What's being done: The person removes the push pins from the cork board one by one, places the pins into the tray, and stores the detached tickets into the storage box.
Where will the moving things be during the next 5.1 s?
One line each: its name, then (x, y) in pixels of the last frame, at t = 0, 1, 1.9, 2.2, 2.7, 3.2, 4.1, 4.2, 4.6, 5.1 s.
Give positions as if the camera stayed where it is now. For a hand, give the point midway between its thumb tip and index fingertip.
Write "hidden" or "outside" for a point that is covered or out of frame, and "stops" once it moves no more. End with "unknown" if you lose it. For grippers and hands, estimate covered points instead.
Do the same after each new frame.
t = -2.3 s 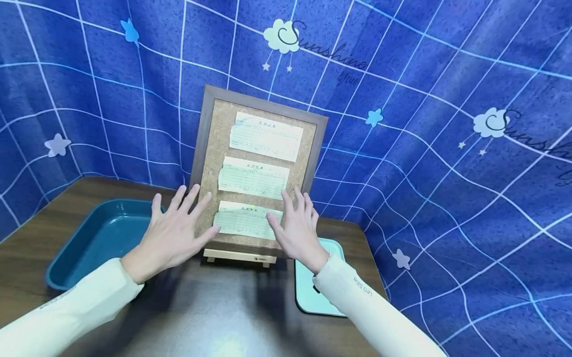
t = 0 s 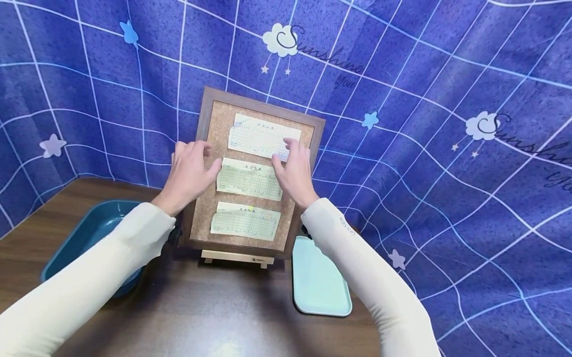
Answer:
left hand: (209, 153) (211, 143) (218, 134) (219, 132) (221, 132) (227, 129) stops
right hand: (274, 146) (267, 134) (265, 128) (262, 127) stops

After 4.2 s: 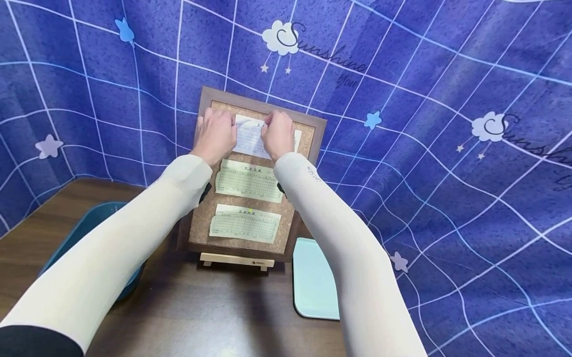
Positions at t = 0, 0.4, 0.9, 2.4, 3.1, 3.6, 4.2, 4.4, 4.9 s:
white paper ticket: (259, 140) (258, 140) (259, 140) (256, 139) (261, 138) (255, 135) (242, 130) (237, 130) (233, 136)
small clear push pin: hidden hidden hidden hidden (267, 128) (277, 130) (285, 136) (290, 141) (294, 147)
left hand: (228, 127) (229, 128) (229, 128) (228, 126) (224, 124) (215, 119) (201, 115) (196, 114) (192, 119)
right hand: (260, 124) (260, 125) (259, 125) (257, 126) (263, 129) (272, 131) (283, 136) (287, 139) (293, 147)

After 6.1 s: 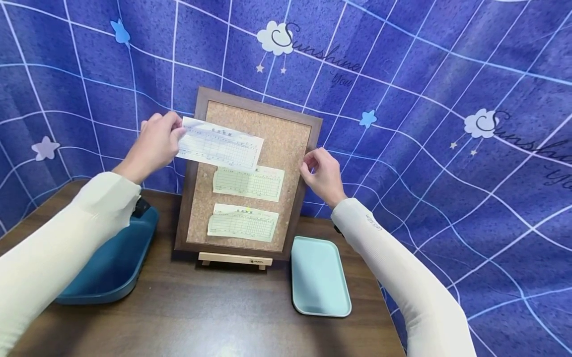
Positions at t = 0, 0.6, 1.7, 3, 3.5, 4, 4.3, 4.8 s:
white paper ticket: (219, 145) (209, 149) (186, 152) (151, 168) (132, 176) (123, 186) (117, 195) (112, 208)
small clear push pin: (303, 163) (307, 174) (320, 183) (327, 201) (327, 208) (323, 214) (322, 219) (318, 229)
left hand: (176, 129) (166, 133) (140, 136) (100, 156) (81, 165) (69, 176) (64, 185) (64, 198)
right hand: (300, 163) (303, 173) (316, 181) (324, 202) (323, 207) (319, 214) (318, 219) (314, 230)

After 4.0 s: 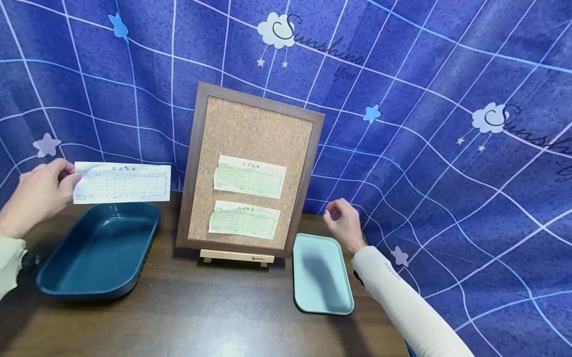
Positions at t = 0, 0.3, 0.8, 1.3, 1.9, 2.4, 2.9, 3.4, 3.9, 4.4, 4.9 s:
white paper ticket: (122, 183) (117, 192) (112, 205) (108, 216) (115, 231) (123, 238) (124, 245) (122, 248) (118, 252) (119, 256) (119, 256)
small clear push pin: (325, 211) (324, 216) (320, 227) (315, 241) (313, 249) (311, 258) (308, 263) (305, 266) stops
left hand: (68, 173) (64, 183) (64, 195) (67, 209) (79, 228) (88, 248) (96, 264) (95, 275) (99, 267) (119, 235) (132, 228)
right hand: (322, 211) (320, 217) (316, 228) (311, 239) (308, 247) (306, 258) (304, 265) (302, 268) (301, 272) (302, 269) (306, 251)

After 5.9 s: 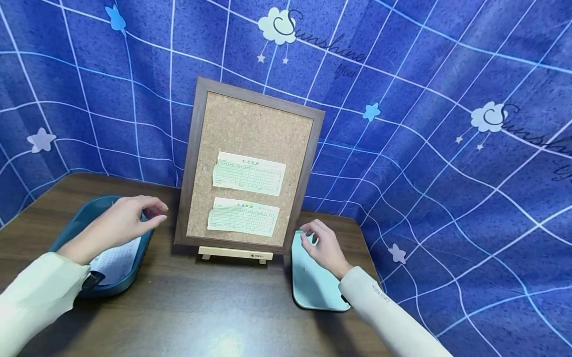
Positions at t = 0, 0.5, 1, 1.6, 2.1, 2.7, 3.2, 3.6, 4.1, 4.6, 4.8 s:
left hand: (160, 215) (167, 208) (179, 200) (188, 190) (192, 187) (199, 184) (203, 182) (205, 182) (205, 180) (209, 177) (209, 176)
right hand: (296, 234) (290, 224) (284, 214) (276, 204) (272, 199) (262, 187) (250, 172) (244, 163) stops

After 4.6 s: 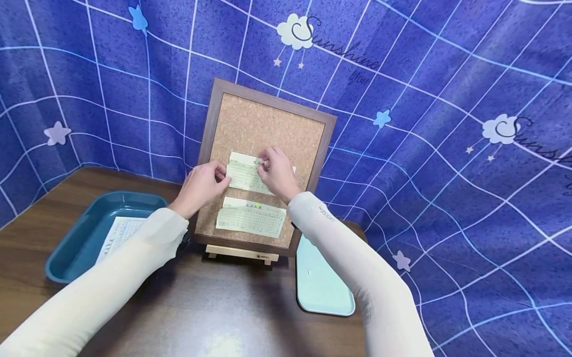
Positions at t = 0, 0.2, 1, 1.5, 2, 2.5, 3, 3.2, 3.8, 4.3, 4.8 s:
pale green paper ticket: (258, 176) (258, 175) (258, 176) (258, 176) (258, 176) (258, 177) (258, 177) (257, 177) (254, 173) (240, 167) (228, 163)
small clear push pin: (262, 162) (261, 161) (260, 162) (259, 162) (259, 162) (258, 163) (260, 165) (260, 165) (264, 169) (271, 171) (279, 173)
left hand: (221, 176) (222, 176) (219, 173) (219, 174) (219, 174) (219, 174) (218, 173) (218, 172) (212, 170) (198, 165) (183, 162)
right hand: (253, 162) (253, 162) (254, 163) (253, 164) (254, 164) (254, 164) (256, 167) (256, 167) (260, 169) (266, 171) (275, 175)

